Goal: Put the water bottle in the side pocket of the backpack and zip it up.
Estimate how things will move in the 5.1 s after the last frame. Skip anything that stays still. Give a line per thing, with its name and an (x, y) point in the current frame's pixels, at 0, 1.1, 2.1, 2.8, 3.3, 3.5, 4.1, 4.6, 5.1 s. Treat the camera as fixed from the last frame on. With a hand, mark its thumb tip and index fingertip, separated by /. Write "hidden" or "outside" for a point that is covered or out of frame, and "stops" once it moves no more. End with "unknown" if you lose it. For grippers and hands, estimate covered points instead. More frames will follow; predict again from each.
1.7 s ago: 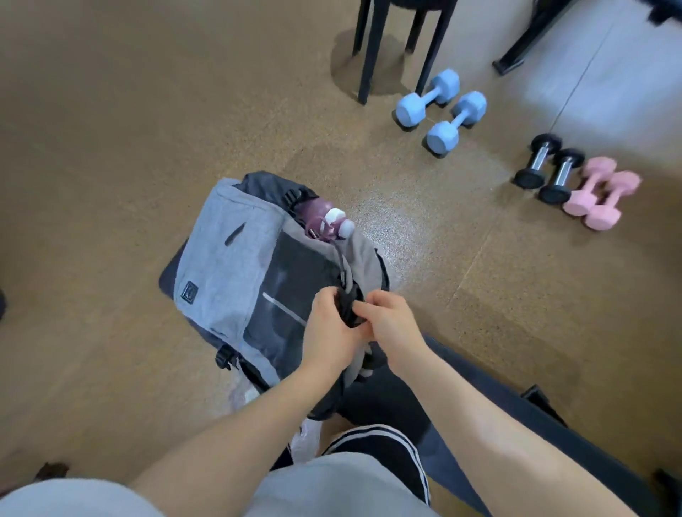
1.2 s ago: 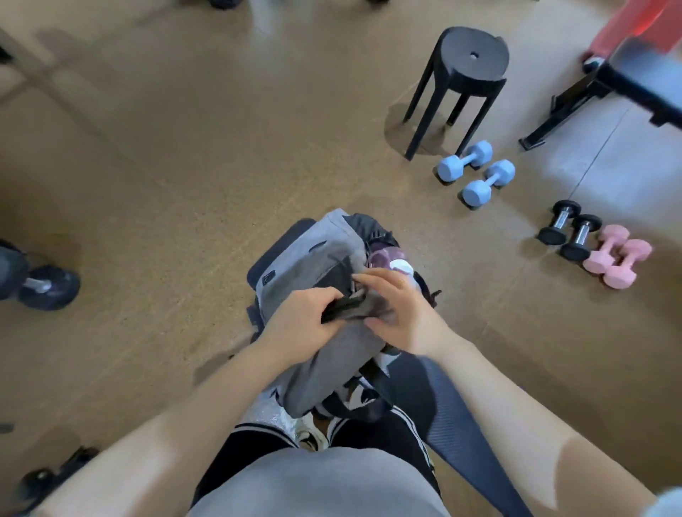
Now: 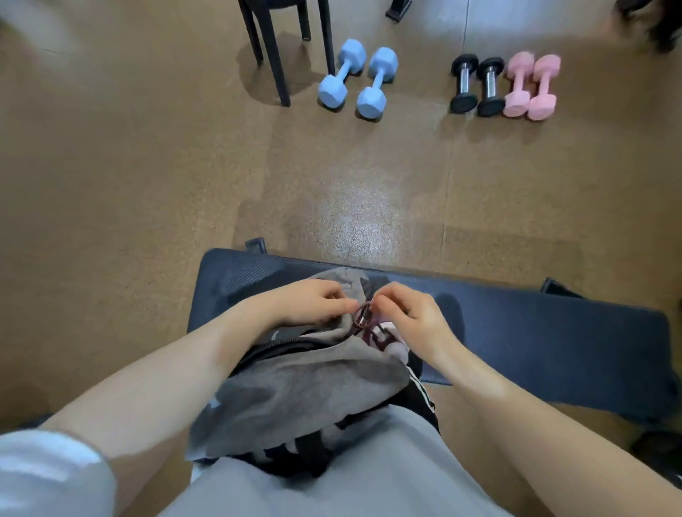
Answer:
gray and black backpack: (309, 378) (298, 378) (276, 369) (256, 343) (259, 337) (267, 343) (292, 345) (279, 336) (256, 344)
left hand: (359, 304)/(344, 312) (333, 266)/(340, 268) (342, 267)/(325, 275) (322, 246)/(304, 257) (292, 259)/(301, 244) (334, 276)/(330, 251) (335, 252)/(338, 249) (283, 257)/(288, 252) (224, 246)/(228, 263)
right hand: (372, 296)/(371, 308) (370, 345)/(356, 331) (361, 302)/(378, 324) (339, 249)/(354, 273) (335, 218)/(358, 251) (304, 240)/(335, 261) (343, 263)/(339, 254) (350, 256)/(353, 263) (270, 263)/(274, 248)

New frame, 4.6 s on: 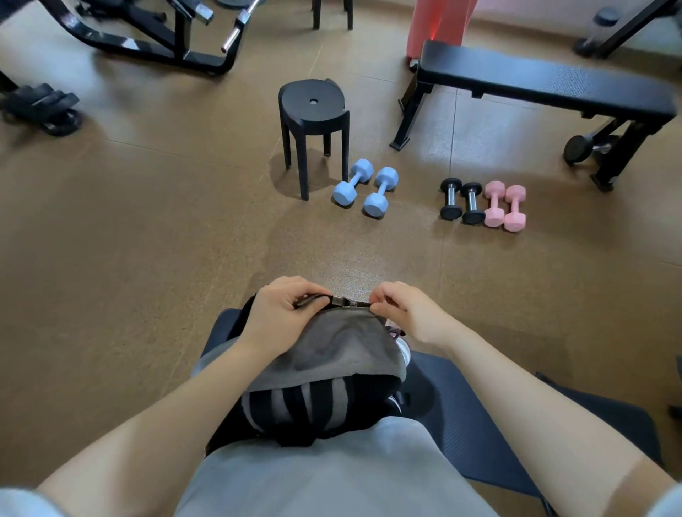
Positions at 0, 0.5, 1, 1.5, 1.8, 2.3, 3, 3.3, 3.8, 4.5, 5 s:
gray and black backpack: (311, 365) (293, 369) (268, 369) (252, 369) (248, 358) (259, 368) (285, 360) (301, 359) (328, 379) (304, 385) (154, 356)
left hand: (324, 299)/(329, 295) (282, 286)/(285, 298) (223, 301)/(228, 305) (205, 314)/(211, 318) (187, 321)/(189, 324) (197, 343)/(193, 346) (211, 352)/(208, 356) (226, 357)/(230, 360) (255, 362)/(270, 351) (244, 345)/(247, 357) (68, 325)/(82, 325)
right hand: (372, 306)/(374, 312) (311, 304)/(313, 295) (238, 317)/(246, 299) (245, 313)/(255, 307) (231, 308)/(231, 298) (212, 332)/(222, 317) (216, 353)/(219, 340) (226, 351)/(235, 342) (261, 374)/(259, 350) (339, 319)/(350, 325) (183, 259)/(180, 256)

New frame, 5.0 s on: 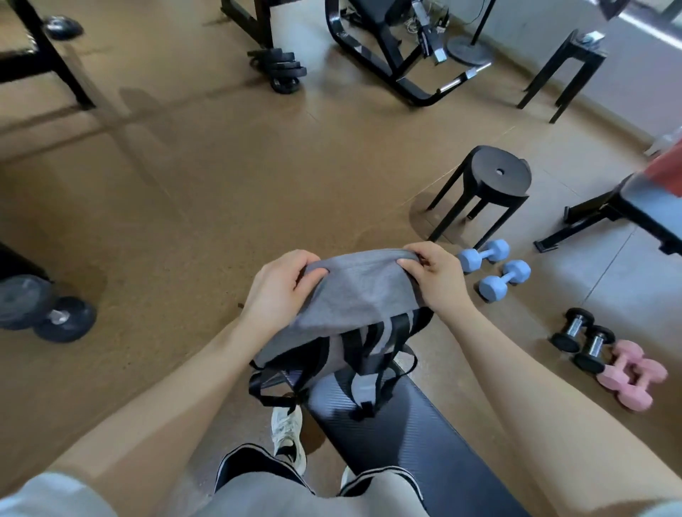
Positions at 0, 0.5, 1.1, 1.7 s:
gray and black backpack: (343, 320) (333, 326) (356, 358) (354, 356)
left hand: (319, 261)/(319, 265) (373, 378)/(360, 380) (386, 398)/(391, 382) (336, 344)/(342, 302)
right hand: (402, 259)/(399, 255) (418, 331)/(415, 325) (437, 408)/(431, 389) (341, 349)/(360, 317)

